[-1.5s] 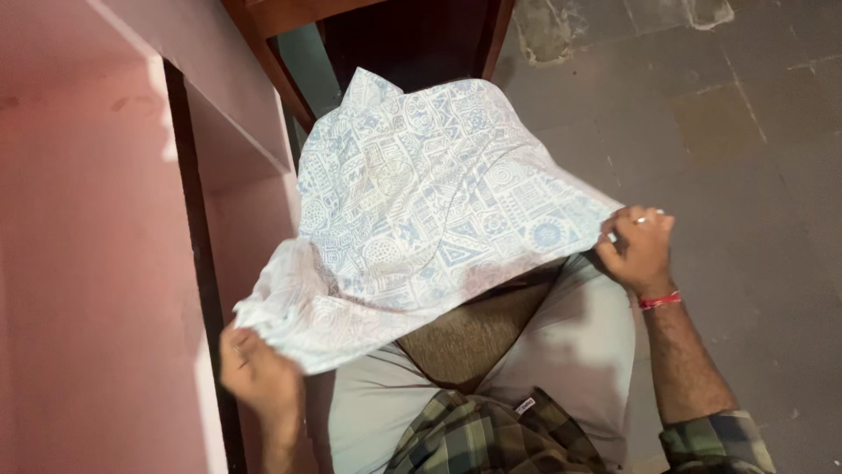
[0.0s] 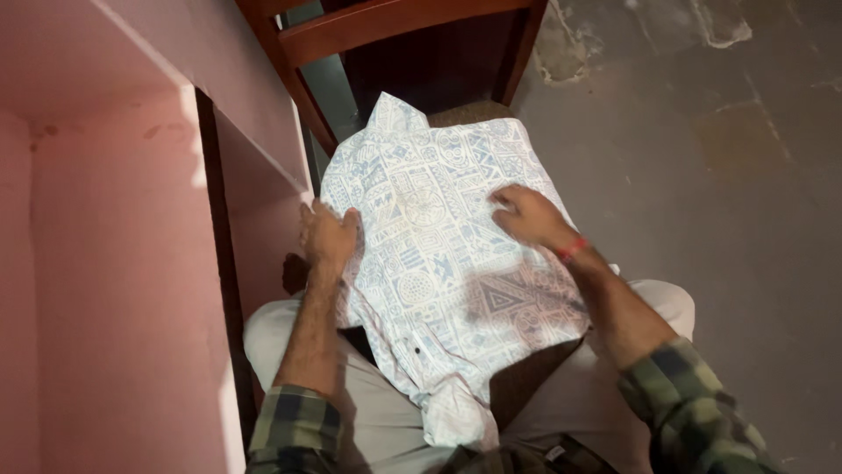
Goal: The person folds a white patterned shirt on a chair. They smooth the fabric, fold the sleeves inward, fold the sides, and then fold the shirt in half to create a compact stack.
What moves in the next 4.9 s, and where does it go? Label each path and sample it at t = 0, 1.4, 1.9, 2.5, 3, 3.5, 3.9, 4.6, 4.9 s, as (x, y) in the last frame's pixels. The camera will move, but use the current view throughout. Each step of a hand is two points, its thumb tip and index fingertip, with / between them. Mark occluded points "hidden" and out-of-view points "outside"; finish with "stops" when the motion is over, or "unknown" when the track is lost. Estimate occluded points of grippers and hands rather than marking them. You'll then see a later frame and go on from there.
left hand: (352, 213)/(317, 206) (320, 184)/(326, 184) (340, 176)/(344, 185) (409, 208)/(369, 187) (361, 267)/(328, 265) (355, 306)/(356, 300) (363, 316)/(323, 302) (325, 301)/(320, 305) (328, 266)/(325, 266)
right hand: (498, 215)/(493, 199) (480, 145)/(474, 136) (532, 117)/(528, 113) (489, 194)/(508, 165) (484, 267)/(503, 237) (465, 302)/(489, 264) (467, 251)/(478, 218) (539, 216)/(557, 209) (535, 195)/(548, 185)

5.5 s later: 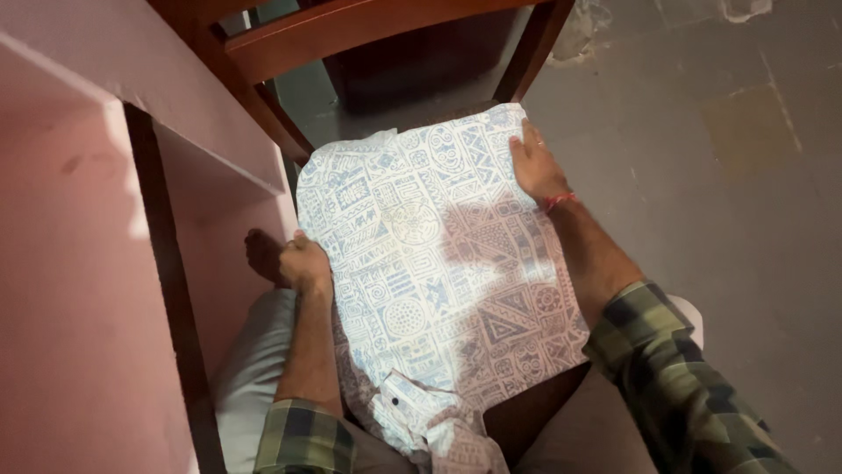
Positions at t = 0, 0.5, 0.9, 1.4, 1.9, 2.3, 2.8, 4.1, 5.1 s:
white patterned shirt: (441, 263) (442, 280) (436, 281) (432, 272) (432, 281) (431, 275) (437, 286) (442, 299) (432, 261)
left hand: (296, 227)/(308, 243) (288, 212)/(290, 218) (422, 292)/(370, 262) (354, 315)/(318, 308) (452, 324)/(423, 286) (415, 321)/(364, 305) (460, 452)/(397, 402) (211, 321)/(213, 301) (373, 357)/(370, 350)
right hand: (515, 138)/(526, 120) (501, 151)/(517, 120) (527, 212)/(550, 183) (534, 276)/(560, 245) (446, 342)/(439, 304) (533, 277)/(561, 250) (526, 394)/(560, 336) (575, 350)/(562, 347) (614, 322)/(601, 312)

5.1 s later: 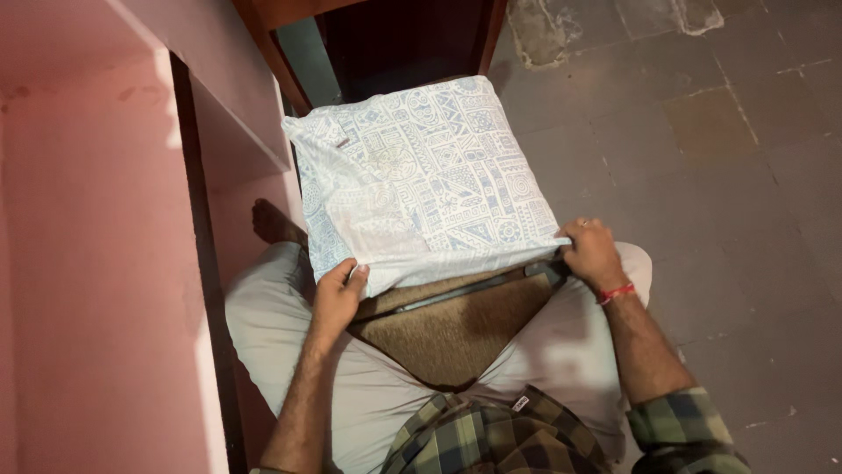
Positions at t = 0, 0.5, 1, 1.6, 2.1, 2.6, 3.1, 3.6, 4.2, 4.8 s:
left hand: (365, 268)/(363, 268) (383, 288)/(363, 241) (334, 328)/(350, 304) (347, 216)/(364, 206) (351, 165)/(333, 176) (320, 243)/(324, 237) (350, 253)/(330, 228) (317, 217)/(322, 214) (307, 215)/(312, 210) (329, 249)/(325, 267)
right hand: (570, 244)/(559, 236) (599, 217)/(590, 209) (616, 243)/(605, 240) (617, 239)/(605, 234) (608, 226)/(600, 219) (604, 217)/(605, 209) (610, 214)/(608, 207) (626, 194)/(624, 188) (613, 166)/(613, 162) (539, 202)/(523, 210)

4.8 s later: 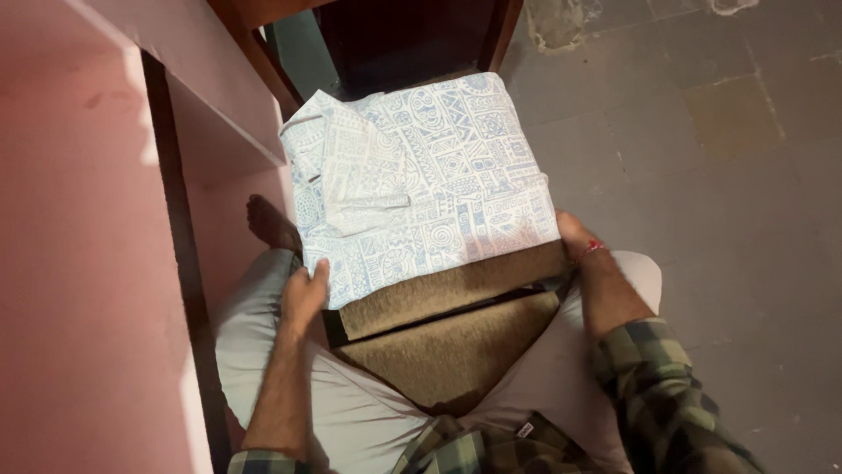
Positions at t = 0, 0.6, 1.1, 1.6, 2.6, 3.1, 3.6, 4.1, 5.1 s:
left hand: (324, 260)/(321, 278) (316, 276)/(321, 288) (330, 289)/(322, 297) (378, 256)/(329, 236) (383, 260)/(334, 240) (384, 261)/(336, 241) (382, 259)/(335, 240) (314, 266)/(328, 291) (321, 284)/(330, 276)
right hand: (545, 209)/(528, 216) (556, 217)/(543, 222) (561, 224)/(582, 214) (543, 181)/(539, 183) (592, 177)/(589, 171) (552, 188)/(548, 180) (560, 168)/(564, 157) (532, 206)/(540, 207) (577, 209)/(577, 202)

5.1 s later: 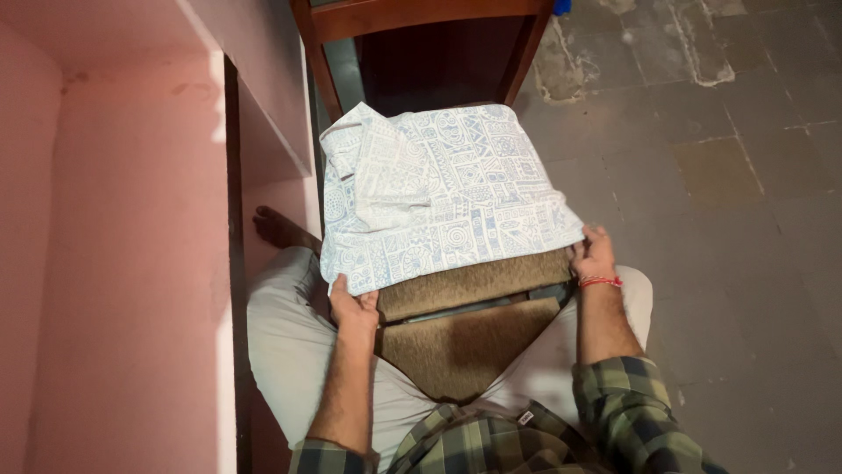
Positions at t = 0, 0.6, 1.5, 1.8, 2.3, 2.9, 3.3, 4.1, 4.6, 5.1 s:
left hand: (340, 275)/(348, 270) (327, 283)/(334, 278) (338, 299)/(348, 302) (372, 275)/(330, 291) (382, 254)/(341, 258) (409, 263)/(360, 261) (406, 266)/(359, 264) (408, 266)/(362, 264) (369, 261)/(335, 271) (357, 263)/(338, 273)
right hand: (582, 224)/(582, 219) (591, 236)/(600, 222) (592, 259)/(596, 253) (542, 234)/(568, 224) (552, 224)/(560, 224) (526, 230)/(555, 221) (563, 222)/(562, 218) (575, 217)/(573, 216) (540, 232)/(556, 228) (558, 220)/(547, 223)

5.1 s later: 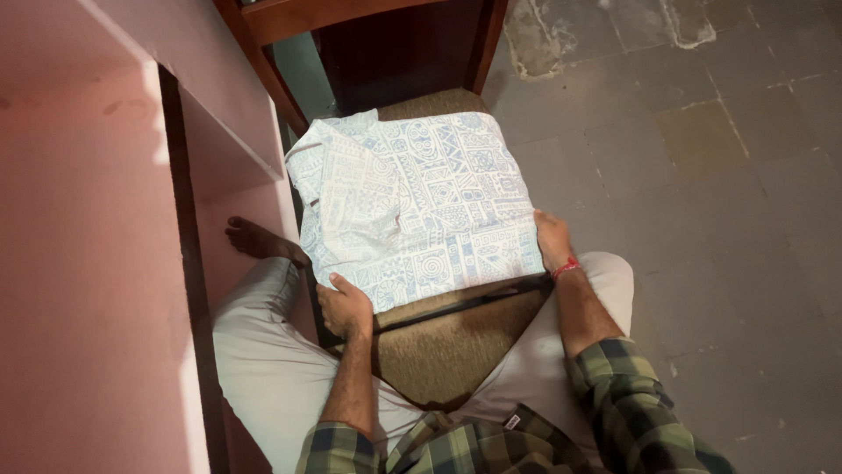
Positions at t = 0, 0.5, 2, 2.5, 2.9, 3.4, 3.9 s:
left hand: (333, 274)/(315, 285) (310, 273)/(328, 280) (346, 256)/(315, 260) (355, 166)/(327, 167) (324, 117)/(334, 117) (432, 270)/(431, 264) (413, 290)/(405, 265)
right hand: (537, 210)/(527, 212) (538, 206)/(536, 225) (530, 206)/(543, 207) (531, 206)/(533, 208) (529, 211)/(536, 212) (521, 212)/(534, 200) (474, 295)/(505, 251)

